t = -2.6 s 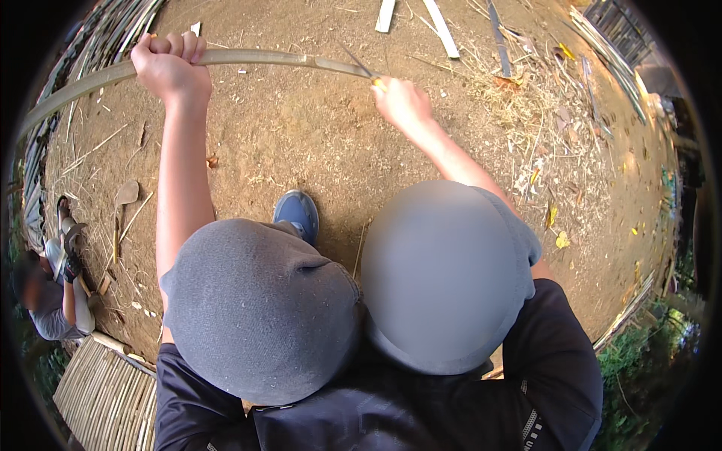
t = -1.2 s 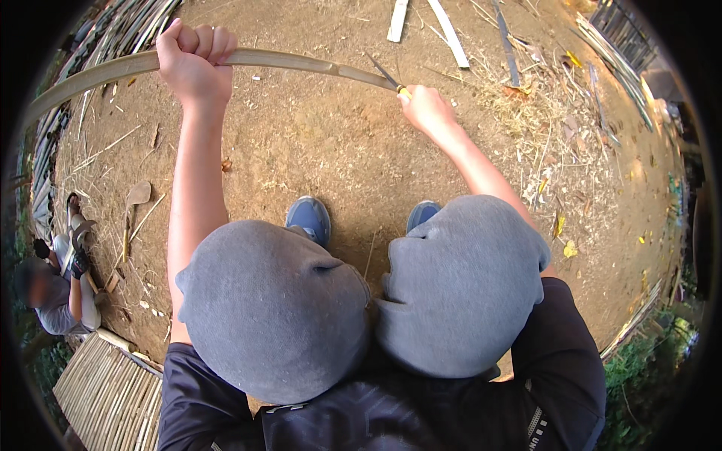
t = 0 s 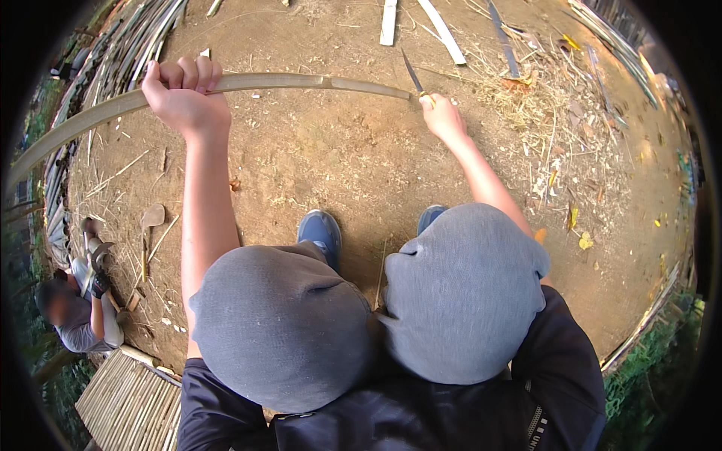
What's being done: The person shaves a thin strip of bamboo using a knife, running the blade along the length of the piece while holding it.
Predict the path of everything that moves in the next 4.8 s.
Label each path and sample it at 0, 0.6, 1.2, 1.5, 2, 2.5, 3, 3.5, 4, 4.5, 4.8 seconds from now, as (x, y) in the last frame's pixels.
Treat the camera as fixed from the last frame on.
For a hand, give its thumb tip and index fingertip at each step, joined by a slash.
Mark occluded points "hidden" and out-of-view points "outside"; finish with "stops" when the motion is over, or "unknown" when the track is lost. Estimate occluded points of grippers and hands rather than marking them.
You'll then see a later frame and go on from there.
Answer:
long bamboo strip: (231, 82) (241, 82) (248, 87) (250, 83) (251, 88) (272, 83) (282, 83) (254, 74) (237, 85) (239, 81) (240, 79)
yellow-handled knife: (417, 85) (348, 75) (365, 84) (359, 78) (369, 83) (397, 87) (376, 79) (380, 82) (391, 96) (411, 101) (416, 101)
left hand: (158, 66)/(172, 91) (168, 58)/(180, 91) (175, 46)/(189, 86) (178, 43)/(190, 83) (168, 48)/(181, 87) (176, 39)/(184, 80) (164, 44)/(175, 84) (173, 42)/(182, 82) (169, 59)/(178, 94) stops
right hand: (423, 99)/(430, 102) (360, 87)/(371, 102) (380, 90)/(395, 107) (377, 89)/(395, 109) (380, 88)/(395, 99) (402, 95)/(414, 109) (388, 95)/(404, 107) (395, 101)/(408, 107) (396, 106)/(406, 110) (408, 112)/(416, 120) (409, 108)/(417, 116)

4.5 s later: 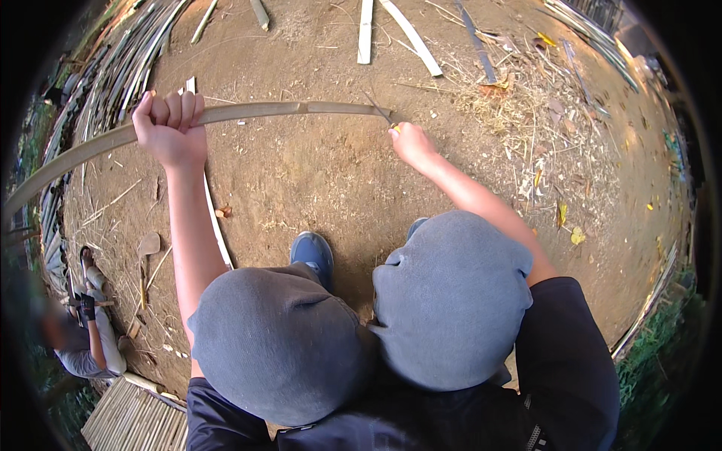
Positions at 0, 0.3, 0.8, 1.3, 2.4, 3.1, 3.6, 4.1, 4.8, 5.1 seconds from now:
long bamboo strip: (217, 114) (217, 112) (215, 114) (216, 109) (226, 111) (147, 133) (182, 121) (160, 97) (174, 95) (201, 109)
yellow-handled knife: (386, 117) (391, 117) (393, 118) (397, 118) (365, 104) (412, 116) (356, 60) (355, 44) (324, 80) (316, 86)
left hand: (147, 95)/(158, 127) (149, 92)/(159, 126) (147, 97)/(156, 127) (147, 92)/(157, 123) (156, 91)/(165, 130) (167, 92)/(182, 126) (96, 140)/(140, 113) (108, 110)/(138, 81) (126, 89)/(144, 80) (108, 119)/(146, 114)
right hand: (384, 129)/(392, 135) (385, 125)/(394, 131) (391, 126)/(395, 133) (400, 128)/(405, 133) (372, 109)/(389, 120) (418, 122)/(432, 123) (368, 70)/(388, 88) (362, 56)/(379, 65) (341, 92)/(351, 106) (325, 102)/(340, 106)

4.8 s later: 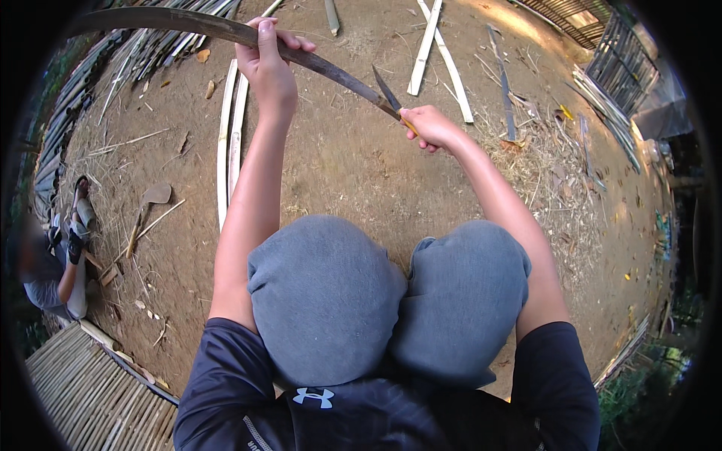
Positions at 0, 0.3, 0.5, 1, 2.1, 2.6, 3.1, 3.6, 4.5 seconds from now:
long bamboo strip: (296, 54) (319, 77) (308, 83) (303, 85) (295, 83) (291, 83) (310, 74) (324, 83) (317, 85)
yellow-handled knife: (391, 98) (384, 100) (367, 100) (369, 104) (384, 111) (395, 117) (383, 102) (407, 119) (379, 109)
left hand: (261, 24)/(274, 27) (238, 38)/(264, 56) (229, 45)/(253, 61) (217, 50)/(245, 69) (221, 55)/(238, 71) (220, 55)/(238, 72) (248, 34)/(261, 61) (272, 38)/(271, 68) (268, 38)/(267, 69)
right hand: (402, 112)/(404, 127) (388, 116)/(396, 123) (379, 120)/(389, 124) (379, 123)/(391, 126) (388, 124)/(397, 131) (398, 130)/(406, 134) (396, 116)/(398, 130) (411, 124)/(414, 141) (395, 123)/(398, 138)

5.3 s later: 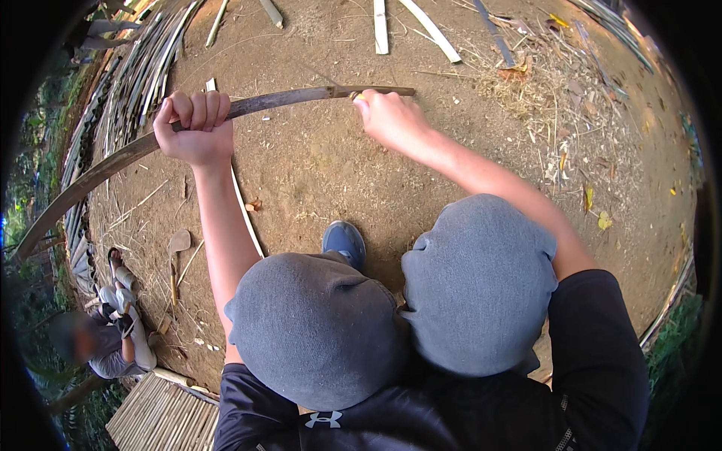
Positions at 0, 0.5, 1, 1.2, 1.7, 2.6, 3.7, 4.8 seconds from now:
yellow-handled knife: (354, 95) (347, 90) (380, 91) (363, 89) (364, 88) (335, 92) (386, 89) (386, 90)
right hand: (360, 102)/(370, 113) (368, 100)/(376, 113) (394, 98)/(400, 109) (375, 96)/(382, 108) (373, 99)/(382, 111) (357, 101)/(367, 113) (389, 98)/(396, 110) (391, 98)/(397, 109)

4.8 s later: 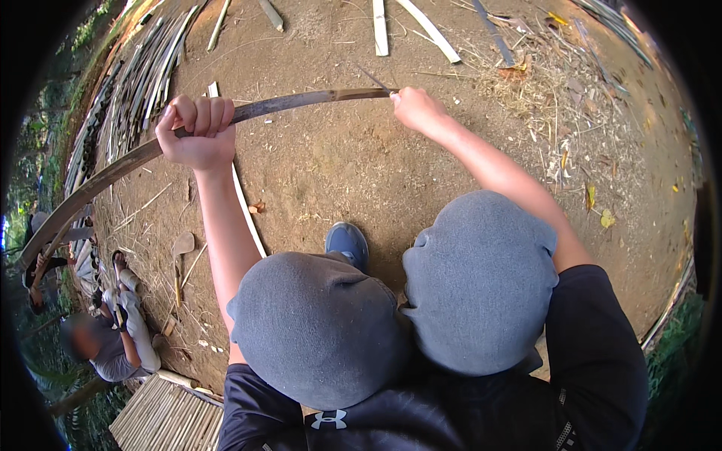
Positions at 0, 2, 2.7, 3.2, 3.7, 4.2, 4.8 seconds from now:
yellow-handled knife: (386, 89) (370, 83) (387, 89) (359, 86) (339, 90) (340, 92) (342, 102)
right hand: (391, 97)/(398, 107) (388, 95)/(396, 104) (394, 97)/(399, 109) (370, 98)/(379, 108) (356, 103)/(367, 114) (360, 109)/(368, 117) (350, 110)/(362, 112)

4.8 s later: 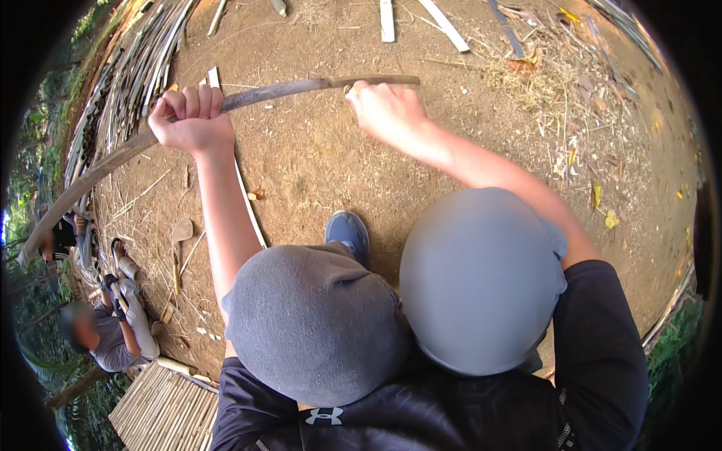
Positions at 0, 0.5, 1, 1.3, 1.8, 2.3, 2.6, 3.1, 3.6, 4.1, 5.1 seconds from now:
long bamboo strip: (233, 101) (232, 98) (233, 96) (238, 99) (233, 101) (231, 99) (235, 98) (231, 103) (244, 93) (245, 91) (249, 96)
yellow-handled knife: (347, 88) (361, 87) (349, 76) (345, 85) (351, 88) (361, 84) (350, 84) (348, 78) (355, 75) (361, 76) (372, 84)
left hand: (164, 98)/(178, 116) (160, 101)/(176, 115) (161, 96)/(178, 115) (163, 93)/(179, 113) (162, 100)/(176, 117) (162, 98)/(176, 113) (164, 95)/(178, 112) (159, 100)/(176, 118) (169, 83)/(186, 104) stops
right hand: (355, 96)/(367, 99) (364, 102)/(376, 105) (361, 90)/(373, 97) (364, 97)/(373, 103) (354, 95)/(364, 98) (368, 96)/(375, 98) (372, 99)/(376, 101) (365, 87)/(372, 96) (374, 81)/(383, 92) (377, 90)/(386, 93) (390, 94)/(400, 102)

